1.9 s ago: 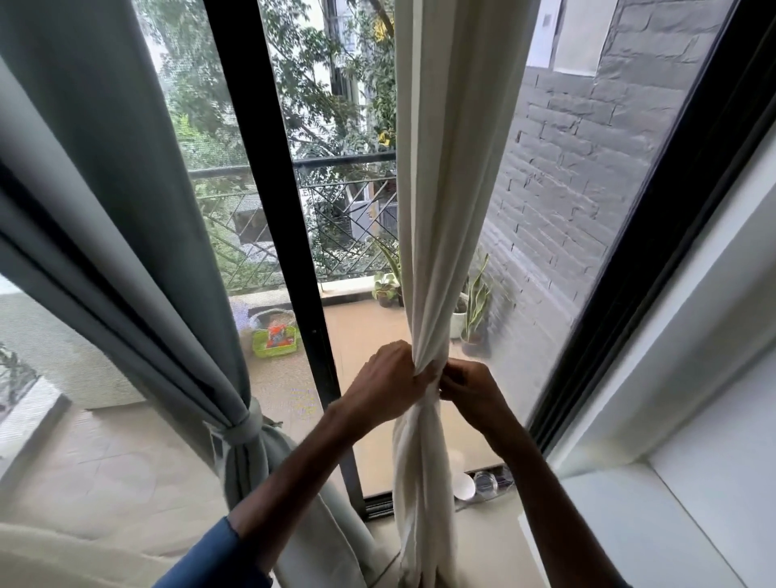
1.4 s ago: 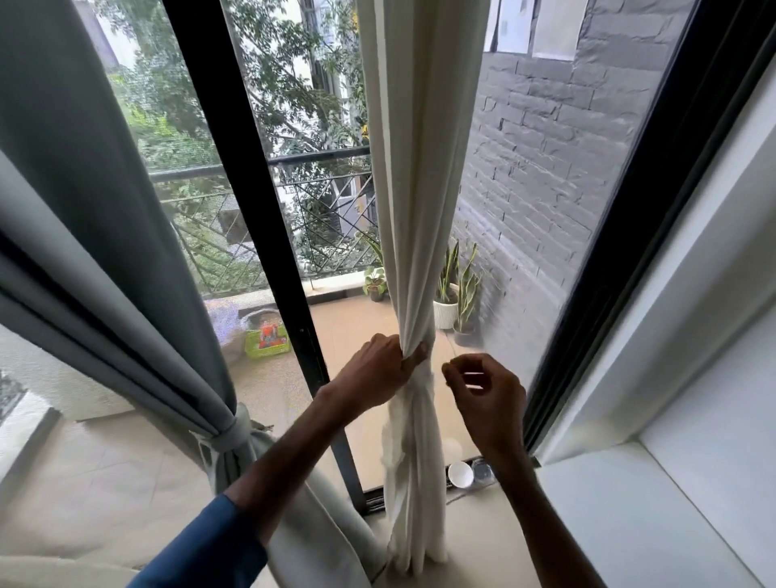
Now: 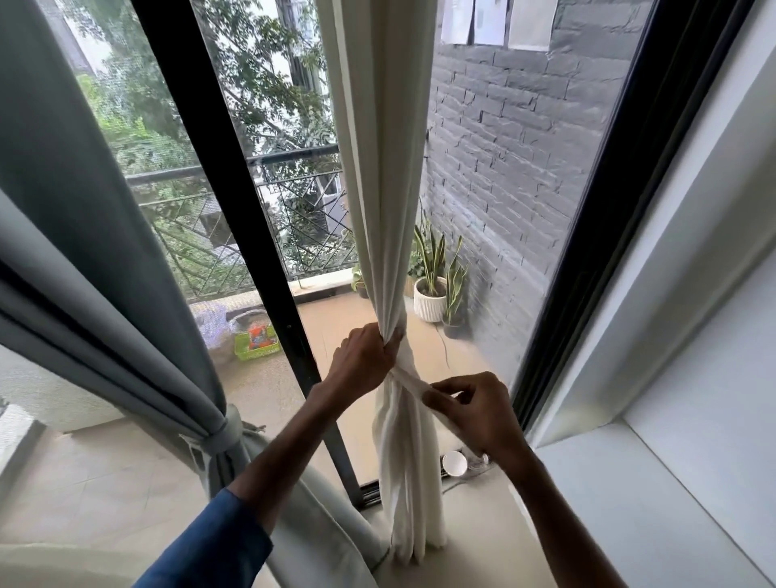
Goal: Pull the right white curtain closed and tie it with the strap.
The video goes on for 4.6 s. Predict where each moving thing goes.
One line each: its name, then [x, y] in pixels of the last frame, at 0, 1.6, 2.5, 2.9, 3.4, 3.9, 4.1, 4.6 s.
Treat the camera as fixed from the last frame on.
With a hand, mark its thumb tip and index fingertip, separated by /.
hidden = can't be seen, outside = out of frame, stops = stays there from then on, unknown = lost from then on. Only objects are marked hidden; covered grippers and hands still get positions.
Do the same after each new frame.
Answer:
white curtain: [386, 279] [399, 292] [399, 281] [409, 287] [424, 292] stops
white curtain strap: [412, 383] [410, 377] [412, 379] [425, 369] [432, 379] [435, 380] [434, 372] [429, 364]
left hand: [401, 329]/[387, 345] [415, 353]/[402, 352] [411, 334]/[402, 341] [439, 337]/[428, 352] [421, 369]/[419, 350] [431, 353]/[426, 347] [424, 345]/[424, 347] [421, 344]/[433, 346]
right hand: [425, 395]/[427, 390] [408, 371]/[401, 363] [425, 390]/[422, 383] [420, 374]/[433, 383] [426, 386]/[444, 370] [438, 388]/[440, 381] [441, 379]/[438, 367] [430, 364]/[437, 355]

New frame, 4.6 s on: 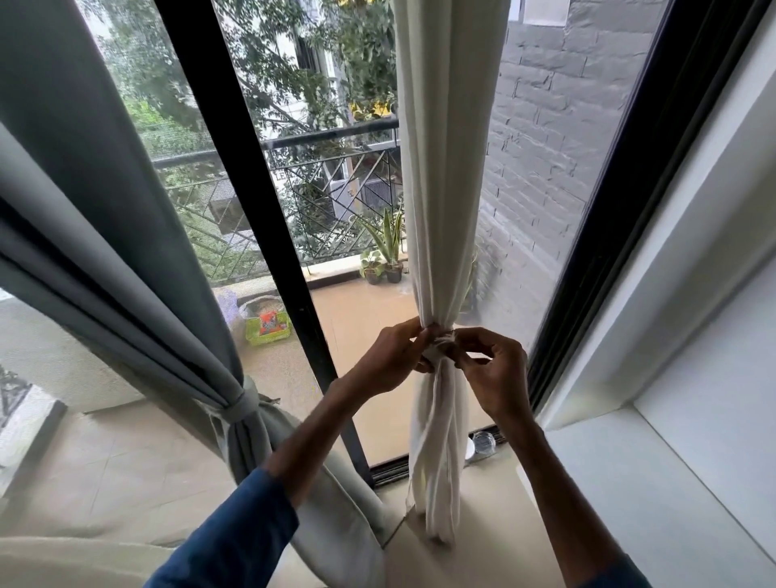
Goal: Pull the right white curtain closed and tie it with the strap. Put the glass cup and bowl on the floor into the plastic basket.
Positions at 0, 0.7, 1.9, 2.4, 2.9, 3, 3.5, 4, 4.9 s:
white curtain: [440, 276] [436, 280] [319, 557] stops
white curtain strap: [441, 346] [433, 361] [426, 349] stops
left hand: [433, 326]/[445, 329] [440, 331]/[434, 345] [496, 460]/[485, 458] [514, 443]/[511, 455] [520, 423]/[524, 429] [515, 427]/[521, 431] [502, 442]/[502, 452] [489, 445]/[488, 454] [485, 455]/[491, 454]
right hand: [442, 345]/[450, 337] [434, 352]/[445, 342] [489, 425]/[489, 416] [538, 436]/[535, 432] [549, 403]/[545, 401] [546, 407]/[542, 404] [508, 436]/[503, 433] [504, 440]/[499, 441] [505, 431]/[503, 438]

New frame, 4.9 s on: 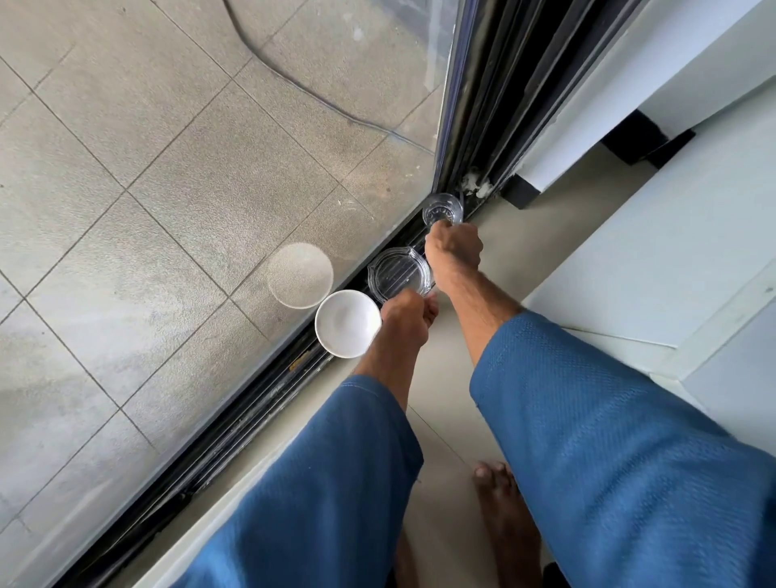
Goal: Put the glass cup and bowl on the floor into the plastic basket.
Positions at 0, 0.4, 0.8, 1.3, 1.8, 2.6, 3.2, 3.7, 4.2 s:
small glass cup: [443, 211] [438, 232] hidden hidden hidden hidden hidden hidden hidden
clear glass bowl: [399, 275] [398, 307] hidden hidden hidden hidden hidden hidden hidden
left hand: [414, 308]/[427, 303] [447, 339]/[444, 340] unknown
right hand: [446, 224]/[445, 240] [455, 249]/[453, 274] unknown

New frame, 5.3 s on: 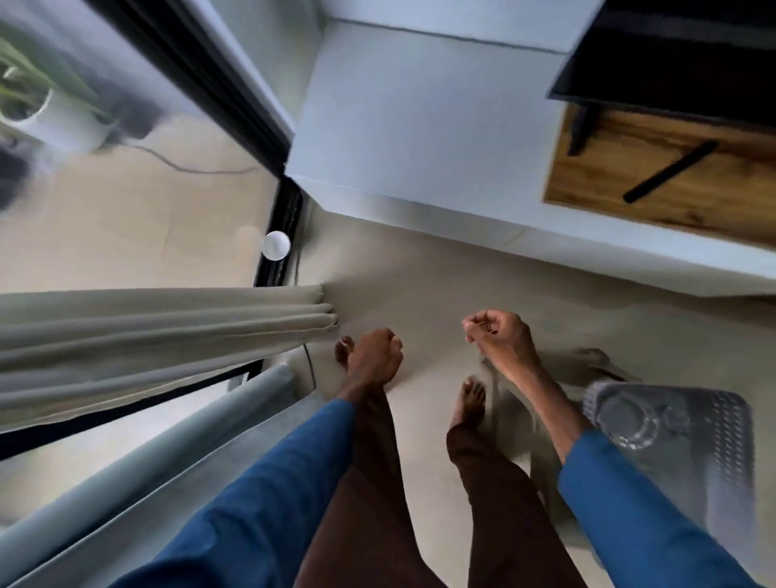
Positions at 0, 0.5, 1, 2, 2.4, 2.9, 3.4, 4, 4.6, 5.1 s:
white bowl: [275, 245] [275, 245] [275, 245] [269, 249] [277, 252] [281, 223] [300, 255] [522, 473] [661, 495] [620, 467]
left hand: [397, 339]/[397, 350] [281, 277]/[281, 281] [269, 265]/[270, 269] [279, 281]/[280, 282] [274, 287]/[278, 288] [284, 287]/[289, 303] [260, 332]/[268, 335] [386, 476]/[389, 481] [551, 501]/[551, 494] [573, 477]/[569, 462]
right hand: [465, 324]/[465, 330] [326, 287]/[323, 294] [296, 255]/[295, 261] [276, 250]/[284, 258] [290, 256]/[291, 267] [295, 231]/[292, 250] [308, 276]/[310, 312] [529, 509]/[497, 535] [649, 519]/[626, 527] [612, 485]/[595, 488]

